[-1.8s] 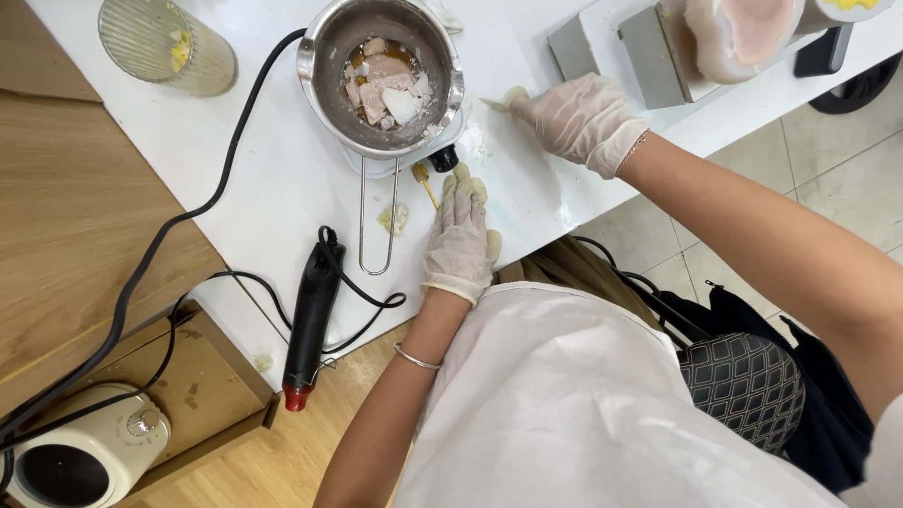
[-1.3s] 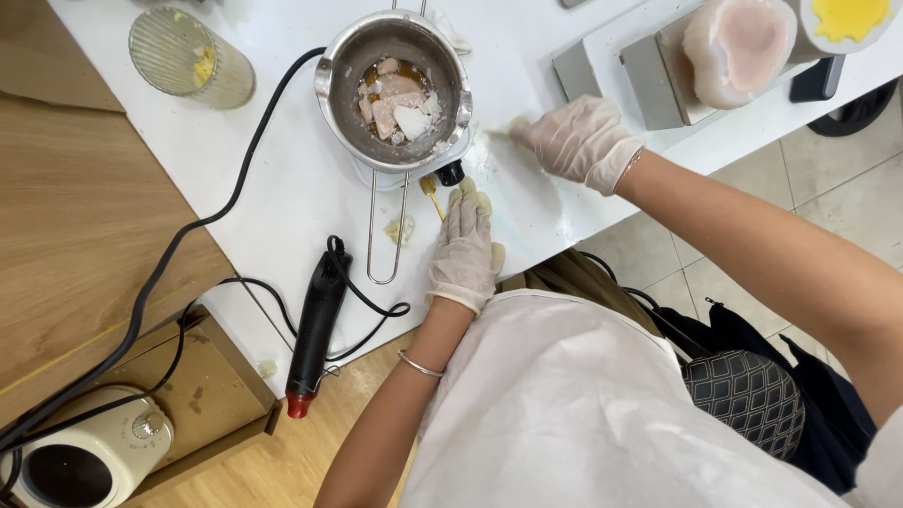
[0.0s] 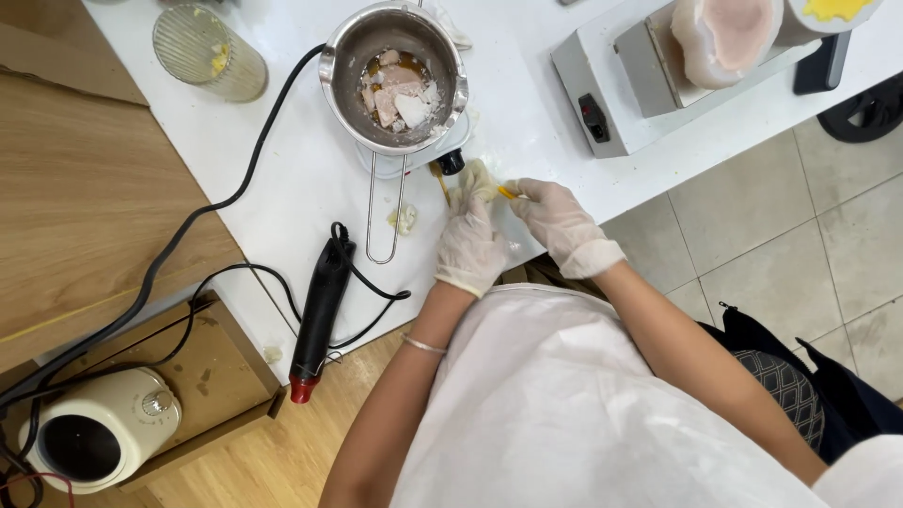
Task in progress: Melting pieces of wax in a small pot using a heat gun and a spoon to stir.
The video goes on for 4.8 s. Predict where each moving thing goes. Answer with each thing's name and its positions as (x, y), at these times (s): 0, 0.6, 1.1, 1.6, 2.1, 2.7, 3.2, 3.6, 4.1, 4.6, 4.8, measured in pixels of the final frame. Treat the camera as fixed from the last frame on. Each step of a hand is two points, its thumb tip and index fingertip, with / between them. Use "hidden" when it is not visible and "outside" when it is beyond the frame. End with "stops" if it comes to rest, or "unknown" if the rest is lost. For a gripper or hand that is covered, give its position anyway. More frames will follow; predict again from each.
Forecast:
yellow-handled craft knife: (508, 192) (408, 91) (402, 94) (371, 121) (389, 100) (403, 126) (411, 143) (435, 155) (658, 220) (695, 221) (694, 211)
left hand: (493, 229)/(481, 180) (352, 100)/(352, 106) (273, 82)/(333, 69) (280, 67)/(333, 56) (299, 79)/(339, 69) (380, 81)/(375, 56) (384, 87)/(391, 77) (344, 77)/(331, 70) (405, 148)/(380, 95) (619, 232)/(484, 122) (661, 225)/(544, 111)
right hand: (513, 204)/(506, 187) (434, 111)/(422, 89) (431, 145)/(416, 87) (422, 153)/(388, 96) (426, 143)/(400, 85) (412, 139)/(394, 107) (427, 161)/(404, 140) (453, 186)/(442, 142) (656, 242)/(654, 212) (693, 234)/(687, 205) (681, 224)/(678, 194)

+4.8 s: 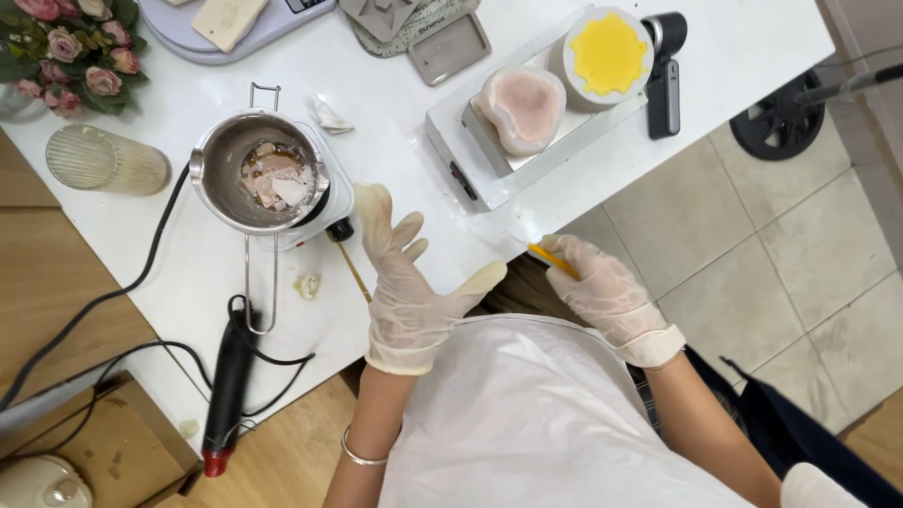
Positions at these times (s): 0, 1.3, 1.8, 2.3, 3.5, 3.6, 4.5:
yellow-handled craft knife: (553, 260) (469, 227) (469, 227) (453, 220) (467, 228) (467, 225) (458, 226)
small gold spoon: (354, 270) (363, 270) (375, 275) (380, 280) stops
small steel melting pot: (260, 172) (274, 187) (273, 177) stops
left hand: (499, 277)/(379, 199) (293, 263)/(290, 280) (291, 259)/(291, 272) (275, 290)/(278, 281) (254, 176)/(250, 165) (263, 190)/(271, 164) (277, 341)/(224, 325)
right hand: (551, 271)/(547, 245) (386, 292)/(376, 294) (388, 295)/(393, 283) (472, 221)/(463, 200) (478, 229)/(474, 209) (476, 229)/(473, 208) (463, 227)/(462, 207)

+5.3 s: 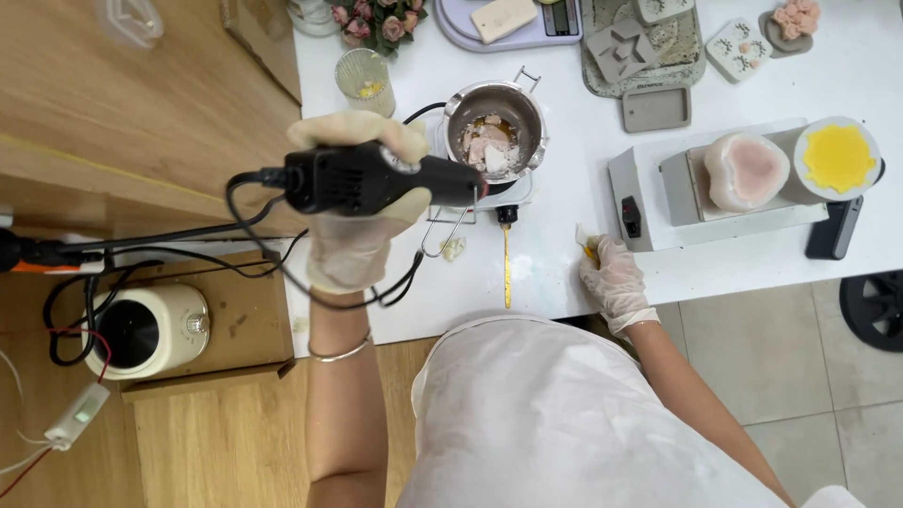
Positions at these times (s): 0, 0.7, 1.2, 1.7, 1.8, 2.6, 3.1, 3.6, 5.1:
black heat gun with red nozzle: (378, 181) (445, 105) (419, 118) (422, 131) (421, 131) (442, 102) (455, 103) (459, 100) (441, 107)
yellow-handled craft knife: (591, 254) (592, 254) (568, 196) (527, 163) (527, 163) (522, 131) (531, 150) (527, 153) (517, 128)
left hand: (431, 200)/(362, 141) (478, 128)/(439, 55) (459, 138)/(414, 82) (470, 142)/(428, 94) (471, 144)/(430, 94) (490, 127)/(458, 66) (496, 137)/(474, 75) (512, 134)/(484, 71) (430, 91)/(441, 73)
right hand: (583, 260)/(593, 244) (582, 261)/(593, 245) (569, 204)/(567, 183) (550, 174)/(534, 166) (549, 172)/(535, 165) (527, 125)/(537, 132) (557, 138)/(537, 142) (546, 144)/(534, 147) (534, 136)/(539, 136)

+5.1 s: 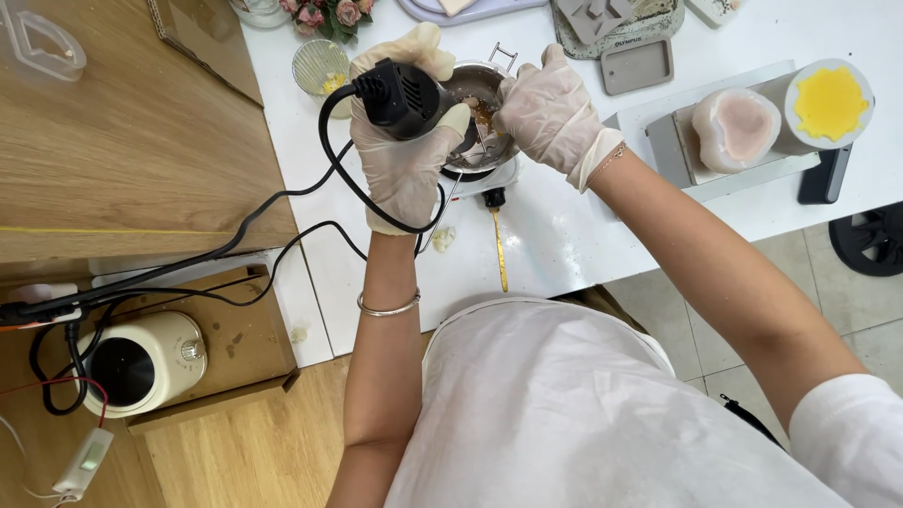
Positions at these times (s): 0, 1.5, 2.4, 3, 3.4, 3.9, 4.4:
black heat gun with red nozzle: (412, 103) (409, 113) (413, 110) (405, 106) stops
yellow-handled craft knife: (498, 107) (538, 175) (534, 178) (514, 104) (497, 105) (517, 94) (554, 140)
left hand: (398, 86)/(408, 59) (460, 126)/(412, 66) (476, 121)/(421, 62) (446, 119)/(402, 70) (448, 131)/(403, 74) (441, 128)/(391, 76) (453, 123)/(411, 66)
right hand: (517, 113)/(522, 112) (510, 196)/(505, 184) (511, 200)/(513, 190) (528, 103)/(548, 130) (509, 92)/(529, 93) (535, 90)/(553, 104) (576, 145)/(571, 132)

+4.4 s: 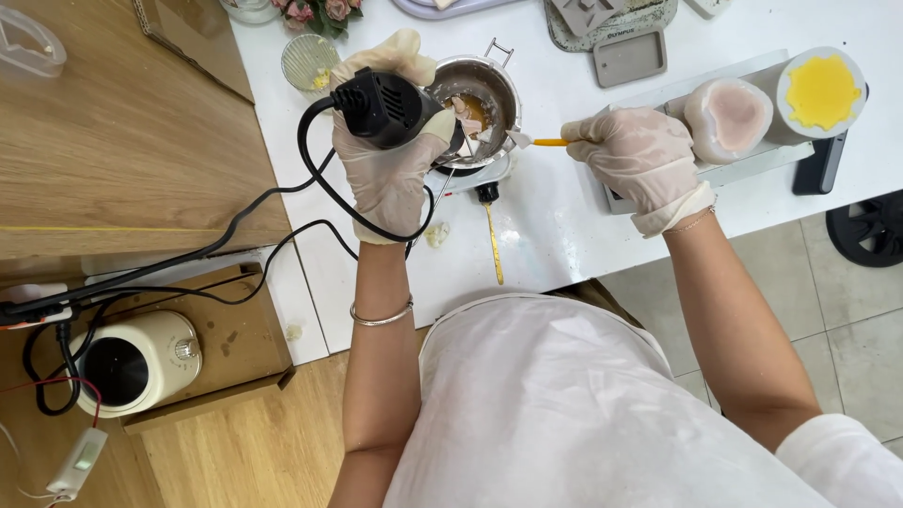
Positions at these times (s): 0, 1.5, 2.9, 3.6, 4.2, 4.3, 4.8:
black heat gun with red nozzle: (392, 110) (388, 116) (439, 102) (443, 93) (443, 87) (437, 85) (431, 88)
yellow-handled craft knife: (552, 141) (546, 218) (546, 218) (546, 218) (548, 213) (546, 208) (557, 210)
small gold spoon: (494, 244) (501, 221) (508, 245) stops
left hand: (448, 126)/(404, 69) (447, 129)/(397, 68) (503, 118)/(461, 61) (509, 111)/(467, 59) (500, 109)/(461, 55) (488, 113)/(455, 64) (469, 123)/(434, 65)
right hand: (573, 147)/(569, 133) (509, 234)/(511, 233) (526, 125)/(515, 106) (557, 144)/(547, 133) (529, 221)/(555, 218) (531, 222)/(555, 216) (547, 180)/(555, 176)

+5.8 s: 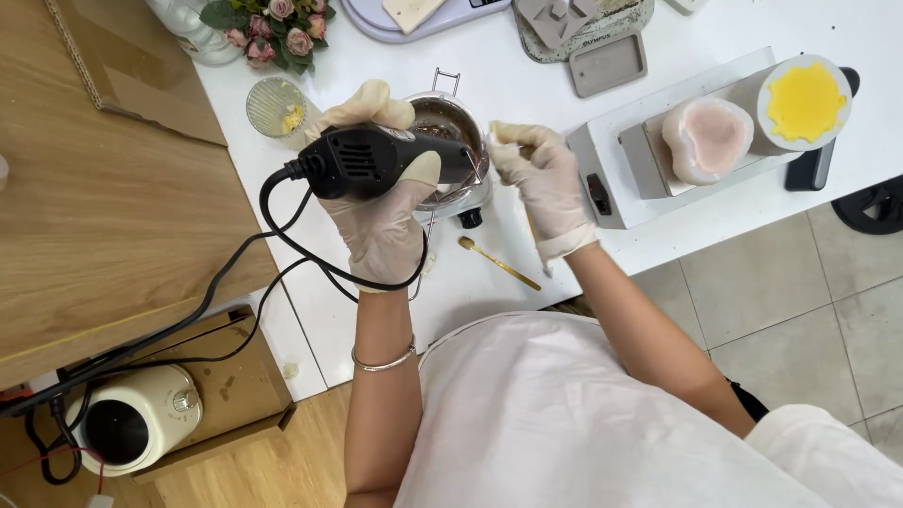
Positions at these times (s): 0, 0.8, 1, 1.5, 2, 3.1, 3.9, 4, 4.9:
black heat gun with red nozzle: (375, 161) (367, 183) (363, 186) (359, 182) (357, 186) (336, 194) (329, 188) (330, 187) (353, 136)
small gold spoon: (499, 262) (499, 262) (499, 262) (499, 262) (499, 262) (510, 258) (477, 169) (482, 161) (478, 196)
crumpled white tissue: (492, 138) (488, 173) (493, 169) (504, 195) (502, 202) (509, 219) hidden hidden hidden
left hand: (436, 163)/(372, 109) (421, 186)/(357, 133) (420, 190)/(357, 138) (417, 185)/(353, 136) (412, 188)/(357, 140) (384, 195)/(317, 151) (383, 189)/(316, 142) (382, 191)/(320, 141) (409, 143)/(366, 100)
right hand: (495, 152)/(502, 137) (483, 158)/(496, 139) (491, 149)/(501, 137) (512, 158)/(513, 151) (525, 199)/(524, 200) (520, 272)/(526, 272) (485, 176)/(493, 172) (487, 166)/(500, 166) (466, 195)/(461, 183)

